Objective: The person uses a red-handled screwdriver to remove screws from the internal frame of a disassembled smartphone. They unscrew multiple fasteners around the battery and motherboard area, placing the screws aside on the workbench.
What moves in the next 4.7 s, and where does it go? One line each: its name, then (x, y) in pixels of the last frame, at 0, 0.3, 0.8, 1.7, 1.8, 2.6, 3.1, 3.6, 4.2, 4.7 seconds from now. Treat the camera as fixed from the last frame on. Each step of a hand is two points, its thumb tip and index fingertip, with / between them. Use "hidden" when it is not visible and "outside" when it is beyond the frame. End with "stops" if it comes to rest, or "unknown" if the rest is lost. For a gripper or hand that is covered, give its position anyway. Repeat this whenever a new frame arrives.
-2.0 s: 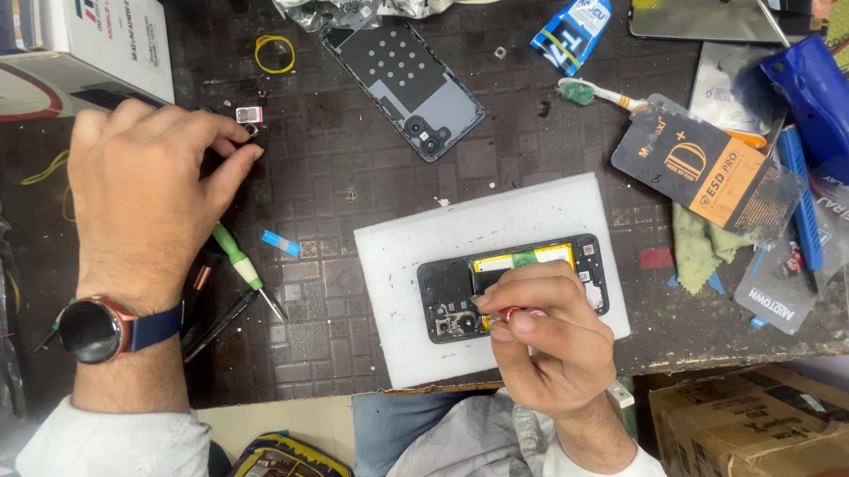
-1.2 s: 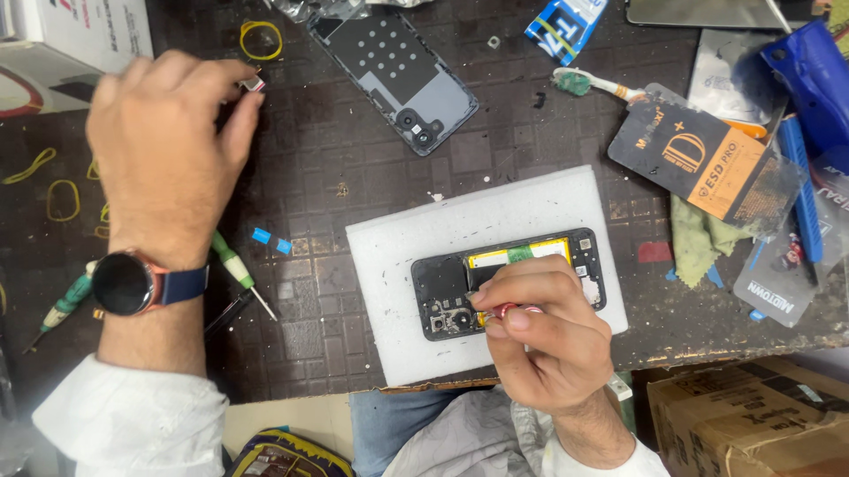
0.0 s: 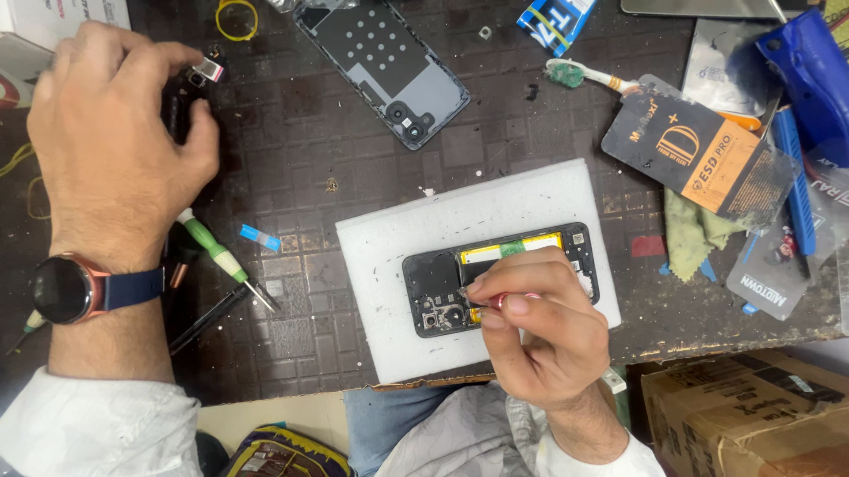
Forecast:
red-handled screwdriver: (505, 301) (499, 301) (502, 297) (464, 313) (477, 313) (496, 307) (488, 308) (488, 288) (486, 315) (508, 305)
left hand: (180, 123)/(182, 86) (159, 111)/(166, 84) (162, 119)/(164, 82) (280, 150)/(268, 125) (319, 177)/(302, 149) (387, 242)/(374, 227) (394, 249)/(383, 237) (397, 249)/(387, 239) (422, 269)/(407, 245) (444, 332)/(436, 252)
right hand: (486, 306)/(506, 292) (486, 303)/(510, 292) (491, 299)/(510, 284) (446, 318)/(475, 310) (454, 307)/(484, 284) (489, 301)/(517, 285) (462, 307)/(492, 312) (479, 291)/(510, 285) (474, 313)/(494, 311) (492, 300)/(511, 301)

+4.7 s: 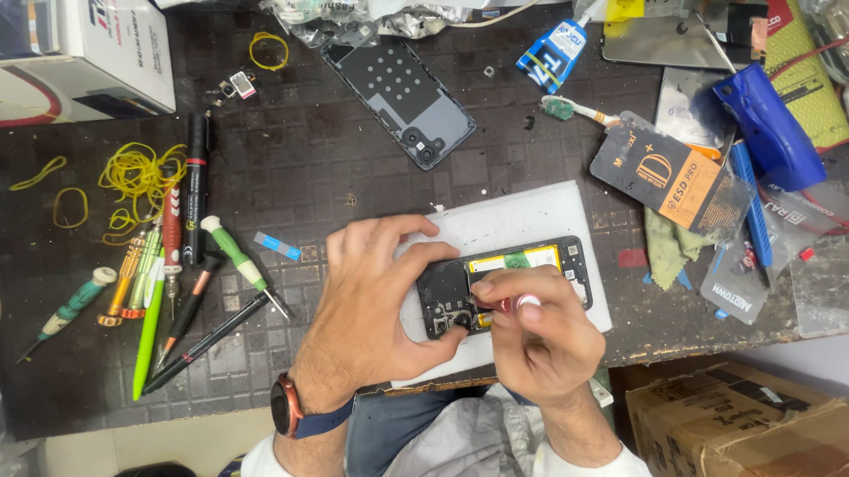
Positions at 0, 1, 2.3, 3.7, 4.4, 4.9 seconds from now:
red-handled screwdriver: (515, 303) (501, 319) (501, 308) (503, 324) (504, 312) (513, 305)
left hand: (454, 333)/(449, 257) (457, 366)/(456, 263) (461, 364)/(460, 262) (463, 358)/(460, 264) (464, 366)/(461, 268) (474, 355)/(460, 262)
right hand: (498, 301)/(519, 297) (482, 326)/(513, 312) (467, 317)/(505, 319) (473, 338)/(532, 323) (477, 318)/(511, 307) (504, 305)/(556, 288)

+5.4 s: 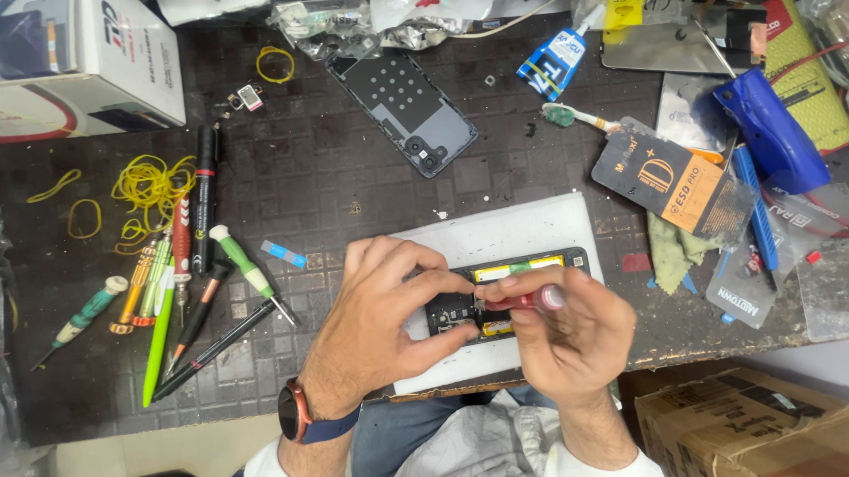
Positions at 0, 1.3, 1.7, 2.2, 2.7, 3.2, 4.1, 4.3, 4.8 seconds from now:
red-handled screwdriver: (523, 301) (518, 325) (504, 344) (506, 364) (503, 372) (502, 338) (506, 344) (504, 356) (507, 365)
left hand: (472, 338)/(463, 290) (425, 326)/(458, 302) stops
right hand: (522, 303)/(571, 267) (508, 326)/(536, 298) (477, 347)/(495, 325) (492, 402)/(513, 379) (511, 362)/(514, 380) (504, 360)/(512, 336) (492, 343)/(511, 340) (501, 347)/(511, 360) (498, 362)/(509, 374)

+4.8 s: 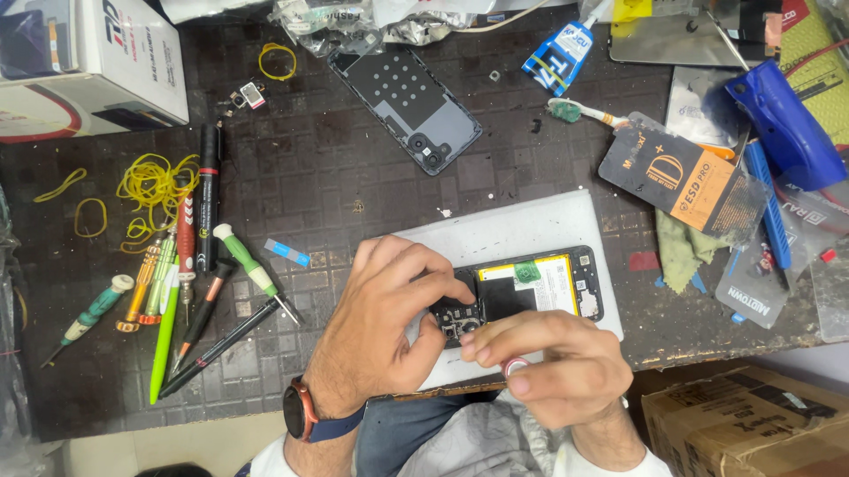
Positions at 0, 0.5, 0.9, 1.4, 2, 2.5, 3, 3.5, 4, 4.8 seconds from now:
red-handled screwdriver: (512, 364) (539, 364) (519, 362) (508, 357) (518, 349) (516, 348) (514, 343) (511, 339) (516, 337) (507, 332)
left hand: (428, 330)/(458, 300) (429, 331)/(460, 302) (428, 330)/(458, 300) (428, 330)/(458, 300) (425, 331)/(458, 299) (427, 332)/(459, 300) (428, 333)/(458, 301) (429, 336)/(459, 301) (430, 341)/(460, 302) (425, 350)/(461, 314)
right hand: (504, 361)/(514, 374) (521, 342)/(562, 347) (496, 368)/(532, 366) (495, 358)/(512, 354) (498, 352)/(524, 348) (506, 343)/(525, 340) (502, 341)/(533, 339) (509, 338)/(527, 324) (509, 335)/(545, 303) (501, 337)/(530, 304)

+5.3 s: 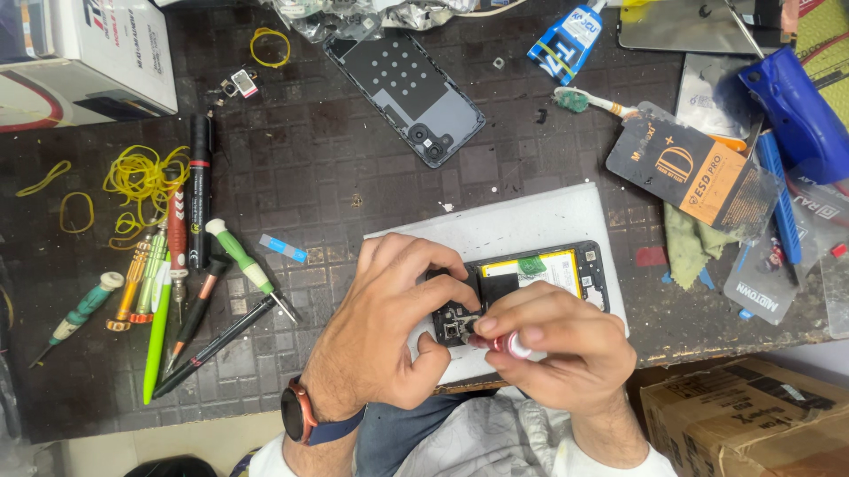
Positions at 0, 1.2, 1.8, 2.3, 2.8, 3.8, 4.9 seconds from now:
red-handled screwdriver: (505, 344) (493, 364) (492, 366) (494, 360) (494, 364) (497, 347) (498, 352)
right hand: (485, 354)/(527, 329) (476, 383)/(502, 367) (467, 386)/(488, 383) (474, 384)/(503, 373) (471, 373)/(512, 366) (479, 350)/(508, 338) (485, 346)/(511, 342)

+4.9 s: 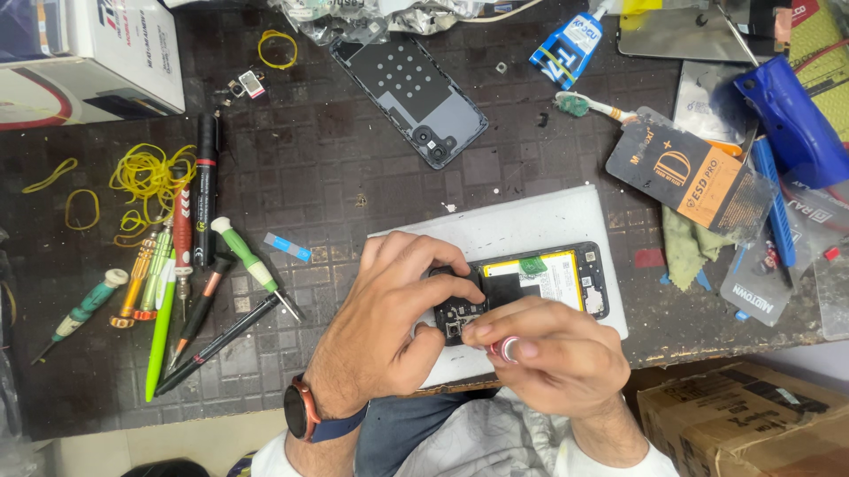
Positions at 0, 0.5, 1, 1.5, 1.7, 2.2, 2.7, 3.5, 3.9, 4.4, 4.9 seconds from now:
red-handled screwdriver: (503, 348) (507, 348) (503, 349) (509, 349) (502, 352) (529, 318) (555, 291) (545, 293) (547, 296) (552, 294) (560, 282)
left hand: (425, 339)/(466, 302) (425, 341)/(466, 303) (426, 338)/(467, 303) (428, 340)/(466, 302) (425, 338)/(466, 303) (436, 348)/(466, 304) (456, 356)/(452, 346) (455, 349)/(453, 347) (467, 345)/(470, 325) (463, 333)/(459, 318) (467, 159)/(472, 148)
right hand: (489, 343)/(516, 338) (484, 344)/(519, 334) (494, 350)/(521, 342) (498, 341)/(522, 341) (476, 357)/(519, 347) (535, 321)/(590, 297) (556, 295)/(623, 271) (546, 296)/(607, 270) (547, 298)/(607, 270) (551, 301)/(613, 271) (559, 285)/(614, 260)

